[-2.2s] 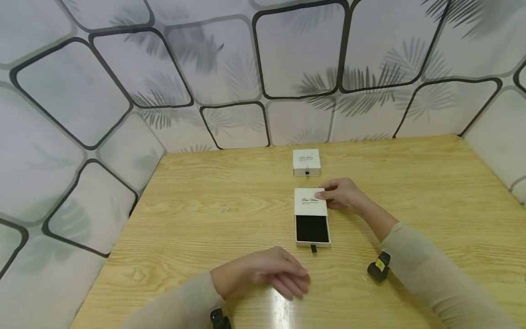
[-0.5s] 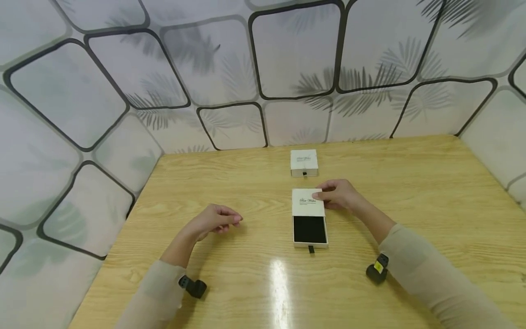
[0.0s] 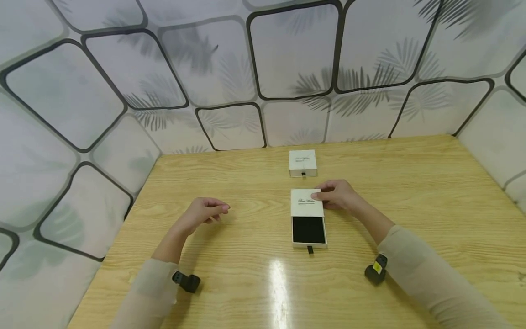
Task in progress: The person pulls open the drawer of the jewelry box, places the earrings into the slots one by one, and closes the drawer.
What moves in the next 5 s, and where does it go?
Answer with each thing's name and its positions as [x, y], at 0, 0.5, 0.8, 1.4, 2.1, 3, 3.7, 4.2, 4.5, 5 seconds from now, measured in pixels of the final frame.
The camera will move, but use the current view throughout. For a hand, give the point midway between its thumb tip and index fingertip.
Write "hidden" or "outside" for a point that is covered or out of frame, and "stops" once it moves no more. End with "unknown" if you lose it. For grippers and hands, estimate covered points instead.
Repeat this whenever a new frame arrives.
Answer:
small silver earring: [227, 211] [227, 211] [225, 211] [229, 207] [242, 206] [255, 210] [270, 214] [280, 215] [288, 218] [304, 220]
left hand: [228, 207] [225, 208] [226, 211] [230, 207] [244, 208] [257, 212] [273, 216] [283, 218] [291, 219] [307, 223]

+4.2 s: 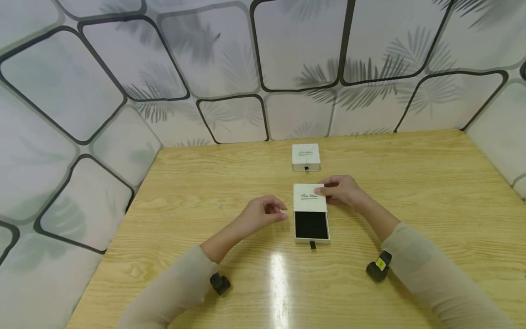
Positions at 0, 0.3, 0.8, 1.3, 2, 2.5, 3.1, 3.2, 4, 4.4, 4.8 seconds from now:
small silver earring: [283, 211] [291, 214] [308, 217] [317, 222] stops
left hand: [286, 214] [294, 215] [310, 219] [320, 224] [318, 223] [318, 224] [319, 225] [319, 225] [318, 224] [317, 224] [315, 220]

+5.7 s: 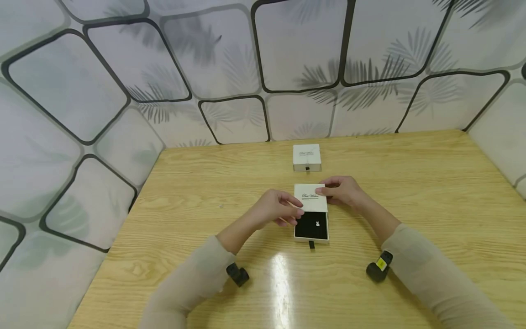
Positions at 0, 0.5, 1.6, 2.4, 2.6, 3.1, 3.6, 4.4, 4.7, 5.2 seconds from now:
small silver earring: [221, 207] [221, 207] hidden hidden hidden [222, 207] [223, 205] [230, 204] [233, 205] [241, 206]
left hand: [303, 211] [286, 210] [250, 199] [228, 195] [223, 198] [224, 206] [226, 204] [232, 204] [236, 206] [242, 207]

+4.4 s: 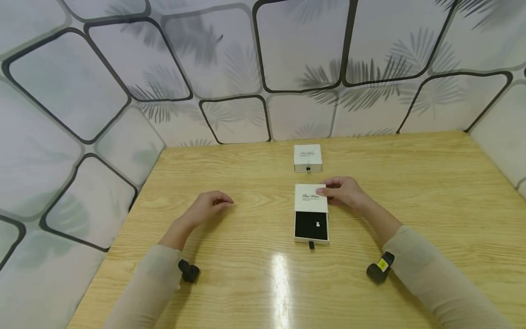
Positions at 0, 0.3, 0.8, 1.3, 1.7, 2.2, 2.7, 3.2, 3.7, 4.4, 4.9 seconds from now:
small silver earring: [231, 204] [234, 205] [242, 206] [242, 203] [246, 205] [251, 208] [256, 210] [259, 208] [267, 212] [278, 211] [291, 215]
left hand: [232, 204] [236, 206] [242, 207] [246, 205] [249, 206] [255, 209] [259, 211] [261, 209] [271, 214] [283, 214] [296, 217]

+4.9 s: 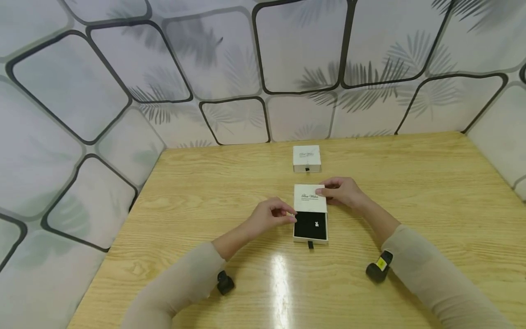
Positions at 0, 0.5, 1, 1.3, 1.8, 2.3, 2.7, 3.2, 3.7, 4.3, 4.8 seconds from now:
small silver earring: [290, 215] [299, 217] [302, 218] [304, 219] [305, 222] stops
left hand: [295, 217] [302, 218] [304, 218] [307, 220] [307, 222] [304, 221] [305, 222] [305, 221] [298, 214] [296, 216] [310, 232]

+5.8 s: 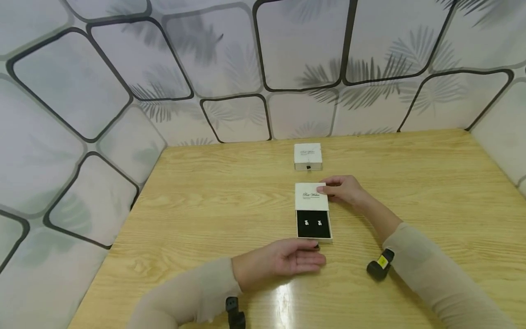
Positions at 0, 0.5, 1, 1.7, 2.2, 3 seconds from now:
white jewelry box drawer with black lining: [314, 225] [314, 225] [314, 223] [313, 219] [313, 216] [313, 213]
left hand: [318, 246] [321, 244] [322, 242] [321, 233] [320, 227] [319, 214]

